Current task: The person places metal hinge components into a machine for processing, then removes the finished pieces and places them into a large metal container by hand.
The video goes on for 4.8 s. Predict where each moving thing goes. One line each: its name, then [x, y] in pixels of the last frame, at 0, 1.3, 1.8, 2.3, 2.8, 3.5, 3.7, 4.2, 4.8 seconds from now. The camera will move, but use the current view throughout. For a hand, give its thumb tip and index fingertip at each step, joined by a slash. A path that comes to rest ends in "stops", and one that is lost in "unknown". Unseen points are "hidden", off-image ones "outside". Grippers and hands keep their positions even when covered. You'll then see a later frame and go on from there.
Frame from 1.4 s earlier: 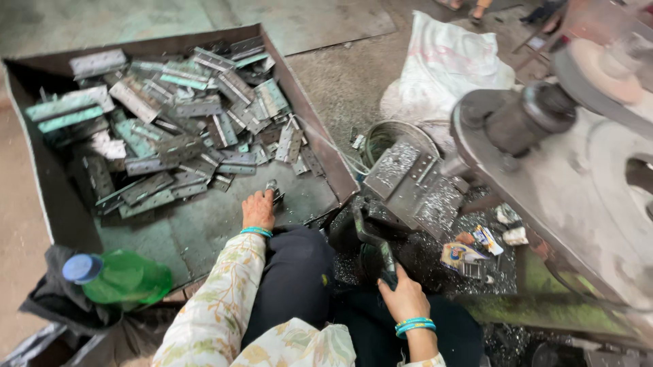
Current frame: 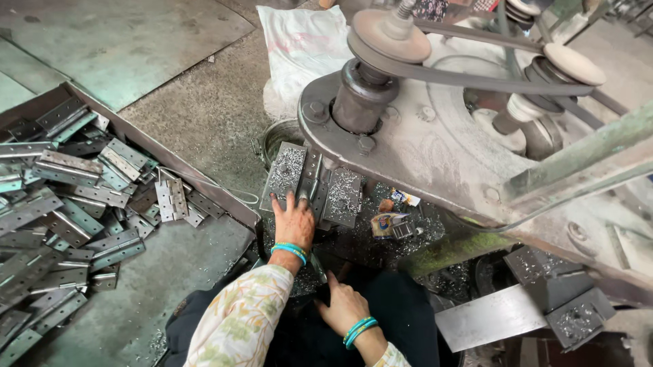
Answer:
metal hinge: [313, 188] [314, 171] [316, 173] [317, 169] [318, 166] [315, 205] [316, 200] [340, 206] [315, 207]
machine lever with black grip: [319, 273] [319, 285] [314, 291] [319, 277] [316, 287] [322, 283] [320, 281] [316, 273] [316, 273]
left hand: [309, 220]/[306, 213] [313, 201]/[310, 193] [312, 196]/[310, 188] [314, 196]/[311, 191] [314, 192]/[311, 183] [308, 234]/[306, 223] [312, 232]/[310, 223] [312, 209]/[312, 192] [303, 215]/[303, 204]
right hand: [318, 302]/[332, 268] [319, 315]/[331, 286] [314, 324]/[327, 292] [323, 302]/[335, 275] [313, 317]/[327, 288] [321, 301]/[333, 279] [323, 299]/[331, 280] [348, 221]/[355, 209] [317, 242]/[318, 212]

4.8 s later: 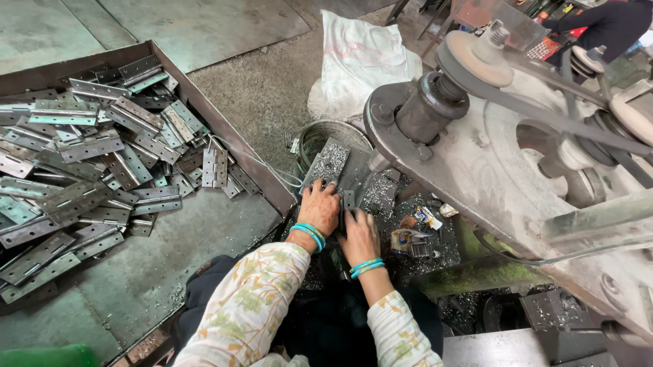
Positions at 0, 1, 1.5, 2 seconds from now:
metal hinge: [346, 204] [347, 185] [350, 182] [350, 175]
machine lever with black grip: [340, 265] [332, 283] stops
left hand: [334, 209]/[336, 199] [340, 207]/[339, 201] [340, 201]/[340, 195] [342, 193]/[341, 190]
right hand: [341, 237]/[348, 209] [323, 311]/[342, 286] [320, 314]/[335, 293] [327, 306]/[338, 287]

